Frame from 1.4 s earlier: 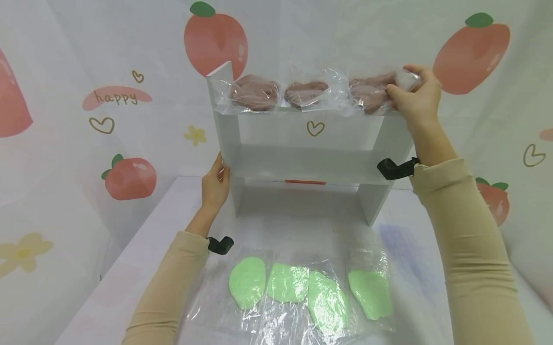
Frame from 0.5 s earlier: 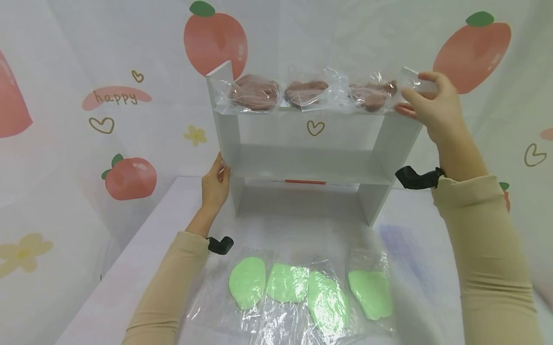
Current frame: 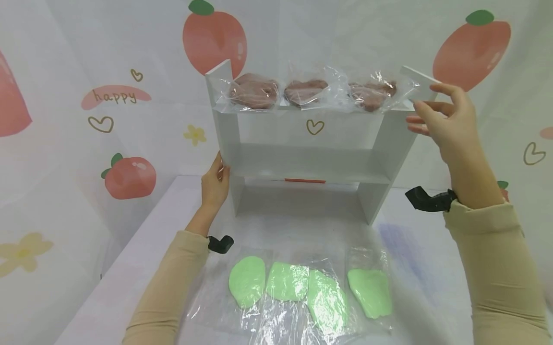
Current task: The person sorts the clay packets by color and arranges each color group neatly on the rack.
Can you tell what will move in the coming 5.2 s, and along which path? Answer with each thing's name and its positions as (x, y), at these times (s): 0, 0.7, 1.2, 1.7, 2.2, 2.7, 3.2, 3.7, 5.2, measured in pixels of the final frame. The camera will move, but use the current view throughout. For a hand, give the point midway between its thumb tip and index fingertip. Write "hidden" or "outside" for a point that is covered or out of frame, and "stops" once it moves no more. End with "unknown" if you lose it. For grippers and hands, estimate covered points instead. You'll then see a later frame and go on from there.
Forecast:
green clay packet: (370, 291) (370, 291) (370, 291) (370, 291) (370, 291) (370, 291) (368, 291) (366, 288) (343, 235)
right hand: (421, 92) (379, 159) (369, 212) (381, 239) (378, 254) (372, 260) (366, 265) (364, 260) (355, 221)

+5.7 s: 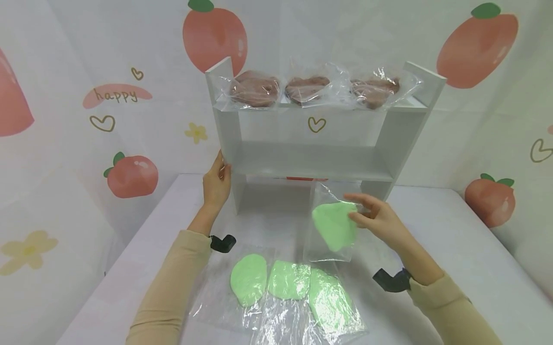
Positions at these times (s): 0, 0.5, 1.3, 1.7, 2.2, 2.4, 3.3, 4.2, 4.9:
green clay packet: (335, 225) (327, 210) (310, 189) (300, 179) (289, 176) (287, 174) (272, 165) (259, 159) (256, 157)
right hand: (345, 207) (338, 192) (320, 176) (308, 173) (296, 170) (293, 168) (275, 156) (264, 154) (260, 157)

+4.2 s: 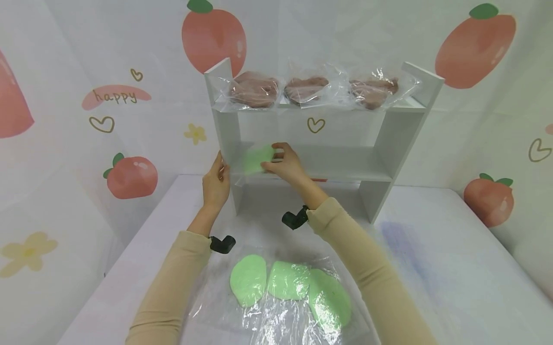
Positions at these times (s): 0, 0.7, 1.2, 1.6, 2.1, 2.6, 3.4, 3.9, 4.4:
right hand: (263, 154) (259, 157) (261, 155) (266, 159) (279, 189) (297, 219) (326, 255) (326, 275) (321, 283)

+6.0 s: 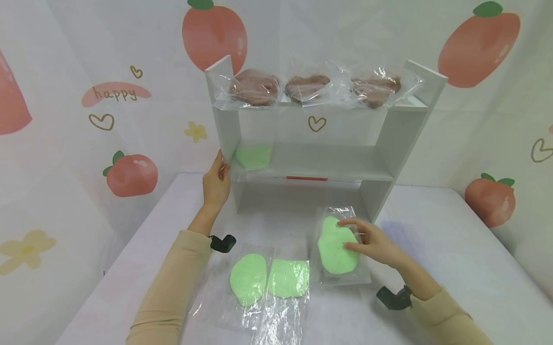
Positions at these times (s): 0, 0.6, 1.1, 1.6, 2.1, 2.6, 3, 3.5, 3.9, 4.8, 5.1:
oblong green clay packet: (338, 246) (340, 229) (336, 221) (332, 211) (327, 198) (326, 182) (318, 172) (305, 163) (299, 161) (287, 157) (286, 157)
right hand: (340, 238) (346, 223) (341, 210) (336, 201) (333, 189) (334, 174) (328, 164) (313, 155) (307, 155) (295, 153) (292, 156)

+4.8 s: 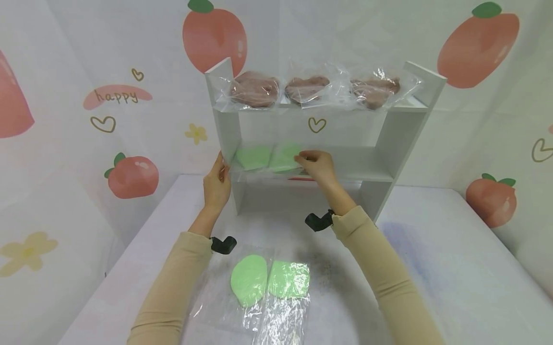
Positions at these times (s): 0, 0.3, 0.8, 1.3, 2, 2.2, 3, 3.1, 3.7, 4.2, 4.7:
right hand: (295, 155) (292, 157) (298, 156) (304, 174) (306, 212) (305, 223) (302, 264) (301, 266) (295, 272) (294, 274) (294, 265)

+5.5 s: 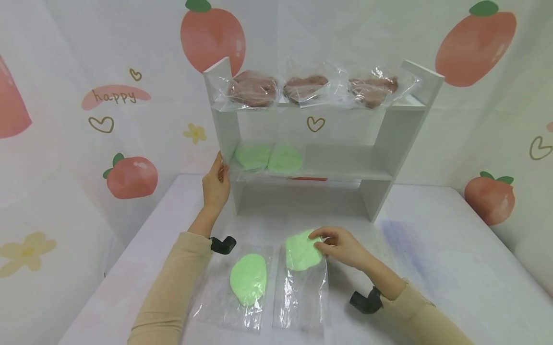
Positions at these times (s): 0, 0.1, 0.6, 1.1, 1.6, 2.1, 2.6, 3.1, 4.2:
squarish green clay packet: (303, 250) (305, 247) (315, 231) (323, 211) (333, 197) (341, 182) (340, 167) (335, 160) (320, 156)
right hand: (310, 245) (313, 242) (325, 226) (335, 208) (347, 194) (358, 178) (351, 162) (343, 155) (333, 159)

